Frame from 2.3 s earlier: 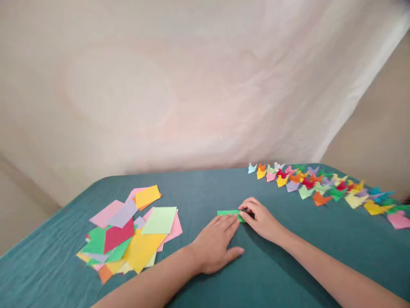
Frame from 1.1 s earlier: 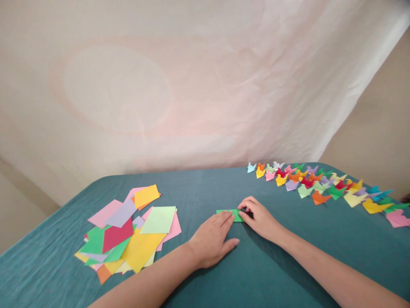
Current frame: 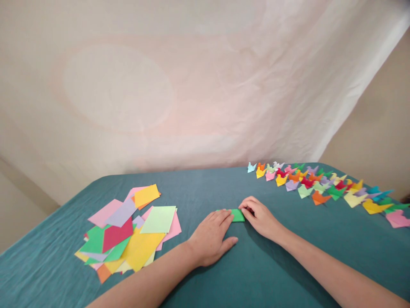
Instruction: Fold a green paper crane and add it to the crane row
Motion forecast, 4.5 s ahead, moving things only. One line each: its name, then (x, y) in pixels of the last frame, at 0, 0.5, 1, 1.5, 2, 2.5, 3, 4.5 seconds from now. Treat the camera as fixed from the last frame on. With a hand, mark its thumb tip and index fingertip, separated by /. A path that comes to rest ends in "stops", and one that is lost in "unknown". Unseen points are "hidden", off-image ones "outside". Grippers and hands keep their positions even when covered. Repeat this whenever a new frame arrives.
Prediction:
left hand: (238, 241)/(237, 218) (238, 241)/(237, 218) (237, 239)/(237, 218) (234, 238)/(236, 217) (235, 240)/(236, 217) (236, 241)/(237, 217) (236, 242)/(236, 216) (228, 239)/(225, 226)
right hand: (245, 209)/(240, 211) (248, 213)/(235, 213) (247, 214)/(235, 214) (241, 222)/(231, 224) (239, 228)/(233, 224) (245, 225)/(240, 226) (248, 218)/(244, 221) (243, 222)/(236, 222)

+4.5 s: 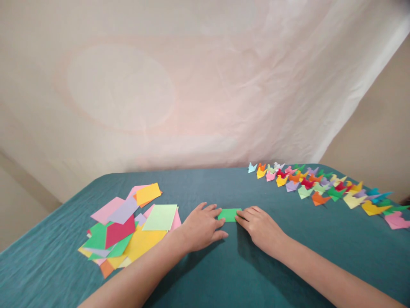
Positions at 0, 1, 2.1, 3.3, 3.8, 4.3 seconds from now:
green origami paper: (229, 215) (228, 215) (230, 215) (223, 214) (224, 207) (224, 208)
left hand: (228, 237)/(226, 225) (229, 237)/(219, 229) (225, 224)/(223, 211) (217, 202)/(215, 198) (221, 207)/(218, 195) (221, 209)/(224, 202)
right hand: (243, 221)/(236, 221) (245, 220)/(237, 220) (234, 222)/(227, 209) (227, 215)/(236, 224) (228, 208)/(232, 220) (227, 209)/(233, 221)

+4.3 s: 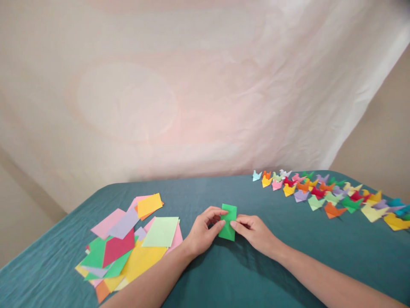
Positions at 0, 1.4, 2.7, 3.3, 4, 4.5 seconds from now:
left hand: (225, 223)/(228, 215) (224, 221)/(228, 218) (227, 226)/(228, 218) (228, 227)/(228, 220) (230, 232)/(229, 224) (228, 227)/(229, 227)
right hand: (232, 223)/(239, 237) (239, 220)/(236, 215) (236, 225)/(234, 218) (238, 222)/(234, 219) (238, 224)/(234, 222) (236, 223)/(235, 229)

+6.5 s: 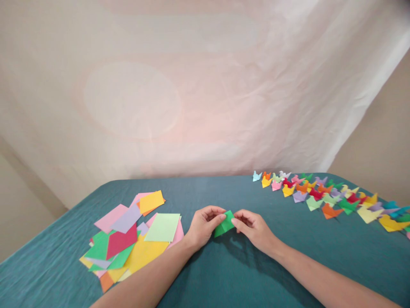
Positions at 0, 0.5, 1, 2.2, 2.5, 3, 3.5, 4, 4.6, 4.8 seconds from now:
green origami paper: (224, 223) (225, 224) (226, 225) (226, 226) (227, 223) (228, 218) (229, 218) (231, 220) (232, 211) (232, 211)
left hand: (226, 217)/(225, 214) (227, 218)/(226, 216) (228, 219)/(229, 216) (226, 218)/(228, 223) (227, 218)/(229, 218) (226, 217)/(227, 219) (225, 217)/(226, 221) (228, 221)/(230, 225) (226, 218)/(228, 208) (227, 220)/(230, 207)
right hand: (234, 221)/(233, 223) (234, 221)/(235, 227) (234, 221)/(236, 227) (236, 224)/(240, 235) (237, 221)/(238, 230) (237, 220)/(237, 229) (236, 220)/(234, 228) (237, 221)/(233, 219) (244, 209)/(241, 213) (244, 209)/(239, 211)

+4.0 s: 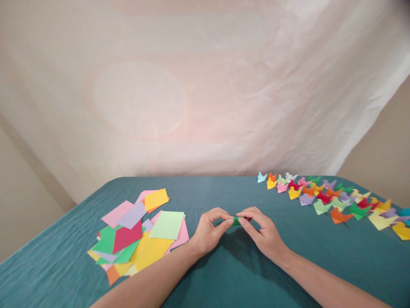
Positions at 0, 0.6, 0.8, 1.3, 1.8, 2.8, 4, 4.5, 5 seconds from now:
green origami paper: (236, 221) (237, 212) (237, 212) (237, 215) (239, 217) (235, 223) stops
left hand: (233, 221)/(234, 225) (230, 218)/(233, 208) (232, 220)/(235, 208) (234, 225)/(238, 208) (236, 228)/(240, 212) (233, 222)/(233, 222) (235, 223)/(235, 224) (235, 224)/(235, 223) (234, 224)/(231, 219)
right hand: (242, 221)/(238, 219) (250, 210)/(246, 213) (249, 210)/(244, 212) (247, 212)/(243, 212) (247, 213)/(244, 214) (242, 225)/(233, 218) (242, 227)/(233, 223) (241, 225)/(234, 223) (241, 222)/(237, 225)

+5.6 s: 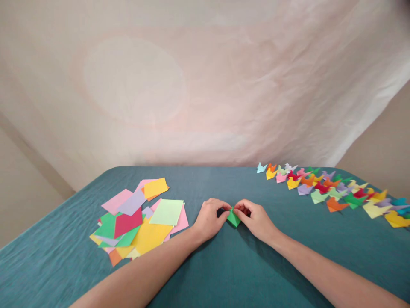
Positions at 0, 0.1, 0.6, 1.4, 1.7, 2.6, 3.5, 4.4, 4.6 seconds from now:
left hand: (228, 213)/(233, 212) (229, 214)/(234, 212) (229, 215)/(236, 214) (229, 217)/(237, 216) (226, 221)/(235, 218) (235, 219)/(232, 221) (229, 225)/(239, 221) stops

